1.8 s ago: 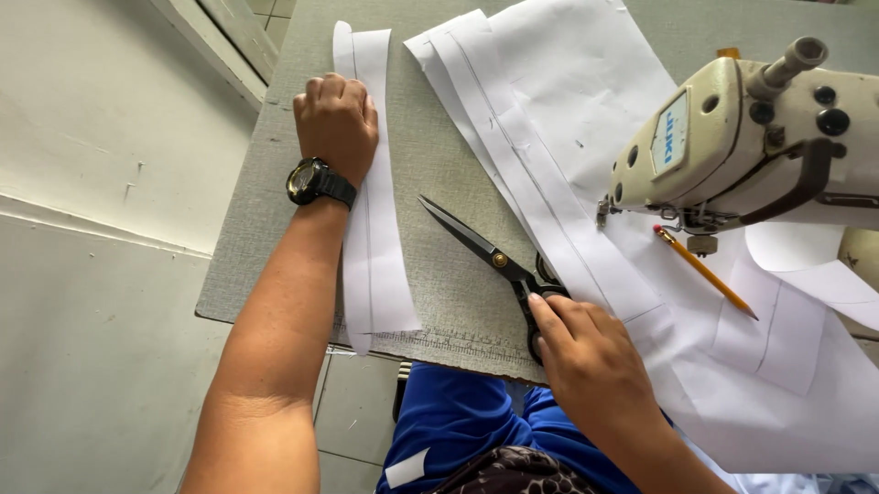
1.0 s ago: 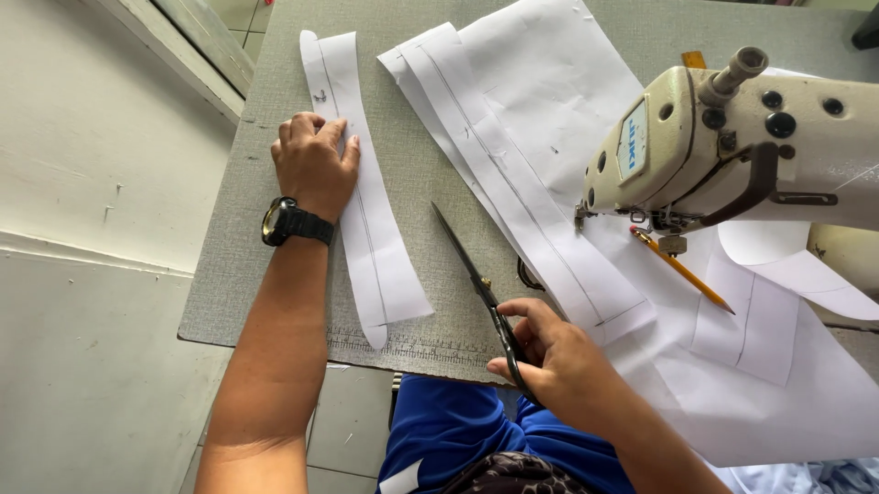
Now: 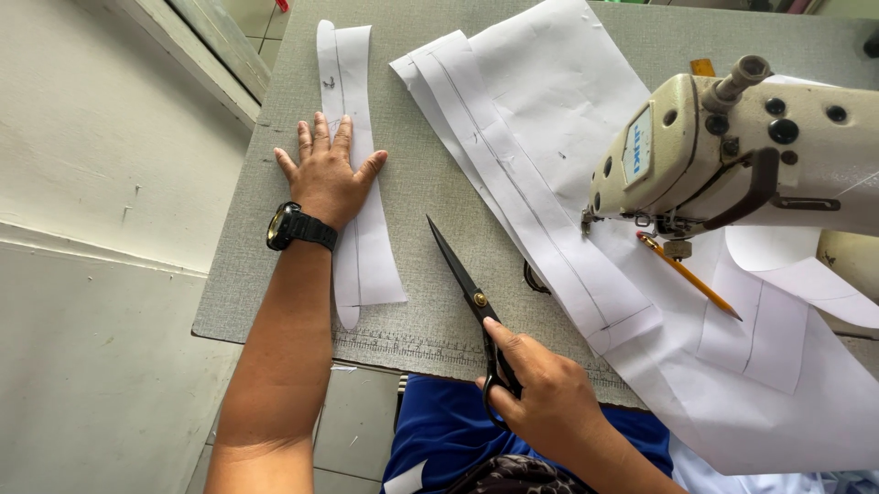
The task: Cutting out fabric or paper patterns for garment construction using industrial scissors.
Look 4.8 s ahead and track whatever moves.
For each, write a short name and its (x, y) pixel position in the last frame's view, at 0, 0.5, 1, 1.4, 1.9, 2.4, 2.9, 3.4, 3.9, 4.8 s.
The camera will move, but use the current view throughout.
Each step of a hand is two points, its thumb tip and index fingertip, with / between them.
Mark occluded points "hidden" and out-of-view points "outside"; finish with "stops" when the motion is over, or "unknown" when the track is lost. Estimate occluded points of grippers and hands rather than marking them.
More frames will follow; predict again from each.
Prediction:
black tailor's scissors: (479, 301) (517, 332) (557, 375) (570, 372) (570, 367) (570, 371) (567, 380) (458, 339) (534, 283) (540, 281)
curved white paper strip with pencil line: (523, 202) (523, 202) (518, 198) (539, 212) (549, 216) (518, 218) (174, 355) (85, 445) (409, 471) outside
long white paper strip with double lines: hidden hidden hidden hidden (551, 280) (519, 189) stops
left hand: (384, 151)/(347, 118) (479, 180)/(456, 152) (496, 125)/(434, 67) (481, 136)/(472, 112) (546, 175)/(479, 135) (489, 165)/(479, 130) (196, 354)/(94, 315) outside (338, 479)/(347, 435) outside
right hand: (485, 382)/(489, 319) (508, 423)/(529, 367) (551, 478)/(574, 414) (563, 476)/(587, 411) (568, 473)/(589, 404) (569, 477)/(590, 407) (567, 485)/(583, 415) (504, 429)/(479, 364) (564, 369)/(558, 323) (353, 398)/(347, 301)

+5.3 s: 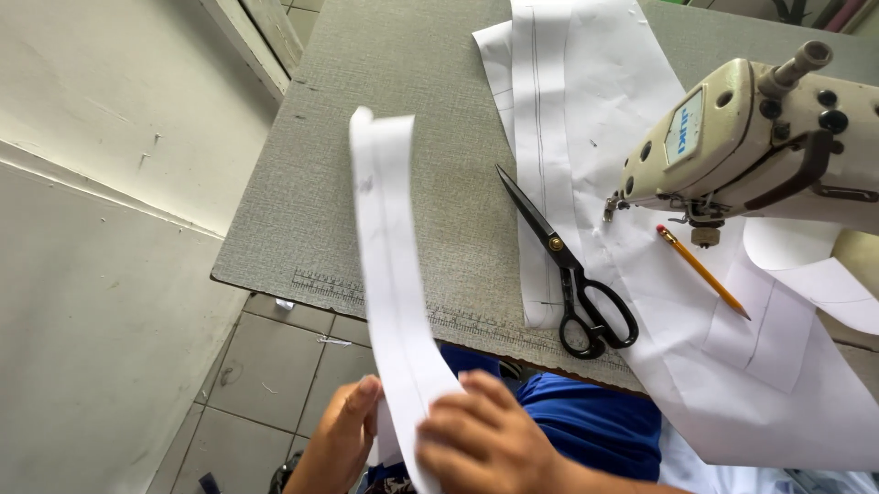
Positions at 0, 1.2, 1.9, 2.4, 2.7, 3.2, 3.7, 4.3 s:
white collar pattern with rounded tabs: (391, 281) (433, 378) (412, 360) (387, 359) (299, 376) (496, 431) (520, 426) (545, 427)
curved white paper strip with pencil line: (387, 439) (465, 104) stops
left hand: (367, 384)/(414, 389) (428, 135)/(387, 99) (302, 292)/(325, 262) (359, 364)/(389, 360) (141, 320)/(159, 291) outside/(445, 476) (509, 431)/(521, 402) (538, 401)/(533, 409)
right hand: (422, 447)/(424, 442) (535, 480)/(530, 467) (492, 491)/(482, 456) (463, 493)/(459, 459) (474, 479)/(461, 459) (516, 429)/(481, 397) unknown

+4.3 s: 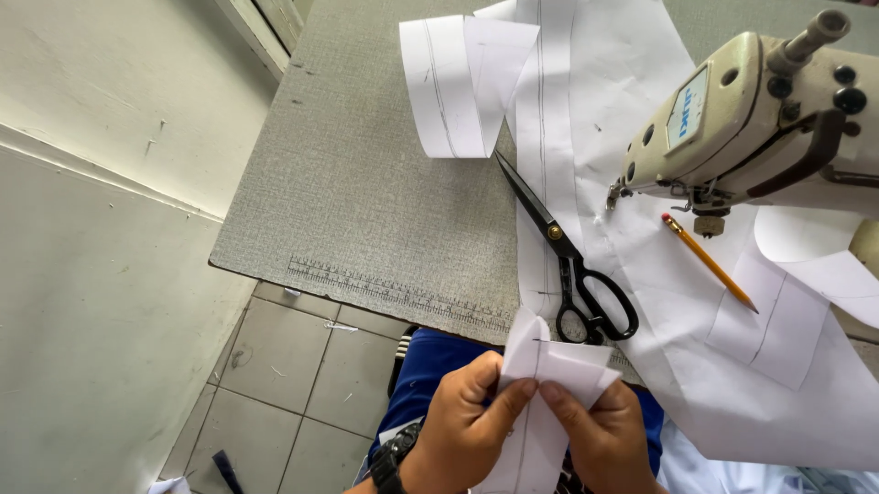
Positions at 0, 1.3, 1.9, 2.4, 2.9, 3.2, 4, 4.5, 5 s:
white collar pattern with rounded tabs: (537, 419) (542, 419) (542, 422) (540, 424) (540, 425) (538, 428) (538, 429) (530, 423) (517, 407)
left hand: (530, 392)/(525, 401) (525, 381)/(520, 398) (526, 384)/(518, 400) (523, 383)/(518, 402) (523, 384)/(516, 403) (521, 383)/(513, 403) (524, 382)/(518, 398) (522, 369)/(523, 379) (503, 363)/(499, 378)
right hand: (550, 396)/(545, 382) (558, 390)/(552, 386) (558, 392)/(550, 388) (556, 392)/(548, 391) (555, 393)/(549, 390) (554, 395)/(548, 389) (555, 398)/(549, 390) (541, 399)/(534, 393) (608, 376)/(590, 357)

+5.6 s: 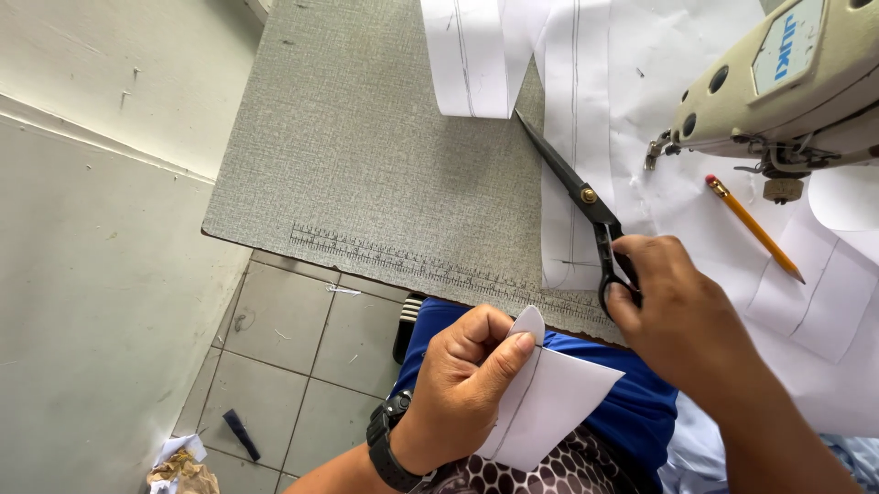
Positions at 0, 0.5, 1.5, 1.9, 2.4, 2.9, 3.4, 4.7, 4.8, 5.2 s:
black tailor's scissors: (589, 198) (611, 357) (592, 364) (591, 366) (592, 372) (598, 379) (590, 375) (586, 358) (586, 360) (590, 364)
white collar pattern with rounded tabs: (545, 397) (564, 392) (566, 396) (560, 400) (550, 403) (544, 408) (546, 406) stops
left hand: (526, 343)/(520, 358) (548, 339)/(539, 351) (555, 347)/(546, 358) (551, 349)/(540, 362) (546, 350)/(535, 365) (542, 351)/(528, 366) (540, 350)/(528, 363) stops
right hand: (615, 295)/(617, 243) (610, 480)/(605, 378) (616, 455)/(589, 396) (614, 482)/(595, 403) (619, 480)/(601, 401) (630, 480)/(608, 407) (628, 483)/(605, 409) (612, 475)/(593, 406) (614, 477)/(595, 406) (616, 473)/(600, 411)

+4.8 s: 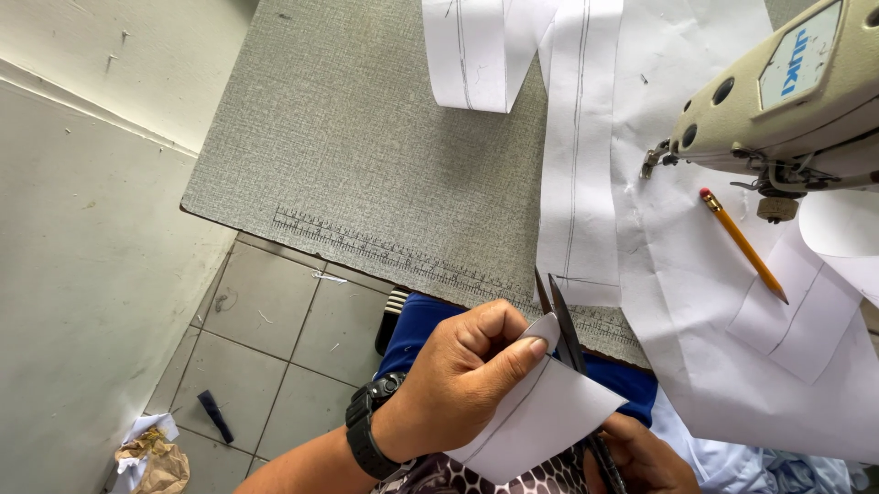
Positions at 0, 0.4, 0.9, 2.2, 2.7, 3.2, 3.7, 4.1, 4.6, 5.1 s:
black tailor's scissors: (578, 366) (581, 371) (584, 380) (596, 413) (600, 414) (621, 385) (622, 236) (633, 233) stops
white collar pattern with rounded tabs: (543, 413) (543, 415) (534, 415) (531, 410) (514, 414) (509, 412) (514, 395) (526, 385) (532, 397) (533, 332)
left hand: (539, 352)/(528, 363) (539, 354)/(526, 366) (535, 356)/(521, 369) (527, 345)/(515, 359) (522, 351)/(505, 368) (514, 347)/(500, 364) (503, 333)/(493, 346) (513, 334)/(504, 346) (527, 351)/(515, 363) (565, 366)/(559, 349)
right hand: (599, 485)/(583, 413) (600, 480)/(587, 418) (618, 472)/(601, 424) (611, 477)/(592, 424) (623, 478)/(607, 424) (633, 461)/(620, 393) (609, 332)/(637, 244) (580, 392)/(576, 347) (562, 367)/(554, 366) (562, 372)/(554, 358)

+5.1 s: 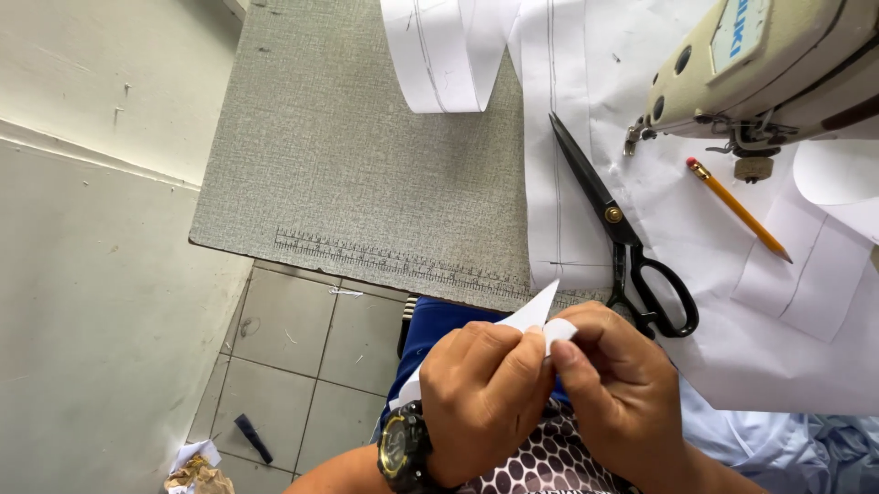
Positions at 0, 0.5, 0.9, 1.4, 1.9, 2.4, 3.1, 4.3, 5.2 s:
white collar pattern with rounded tabs: (522, 320) (559, 377) (561, 365) (565, 384) (566, 380) (564, 377) (562, 382) stops
left hand: (554, 349)/(545, 333) (534, 353)/(550, 313) (552, 357)/(556, 338) (553, 338)/(572, 336) (555, 336)/(567, 347) (549, 335)/(561, 345) stops
right hand: (557, 355)/(548, 343) (643, 370)/(618, 372) (647, 336)/(605, 325) (609, 339)/(602, 330) (602, 344)/(595, 339) stops

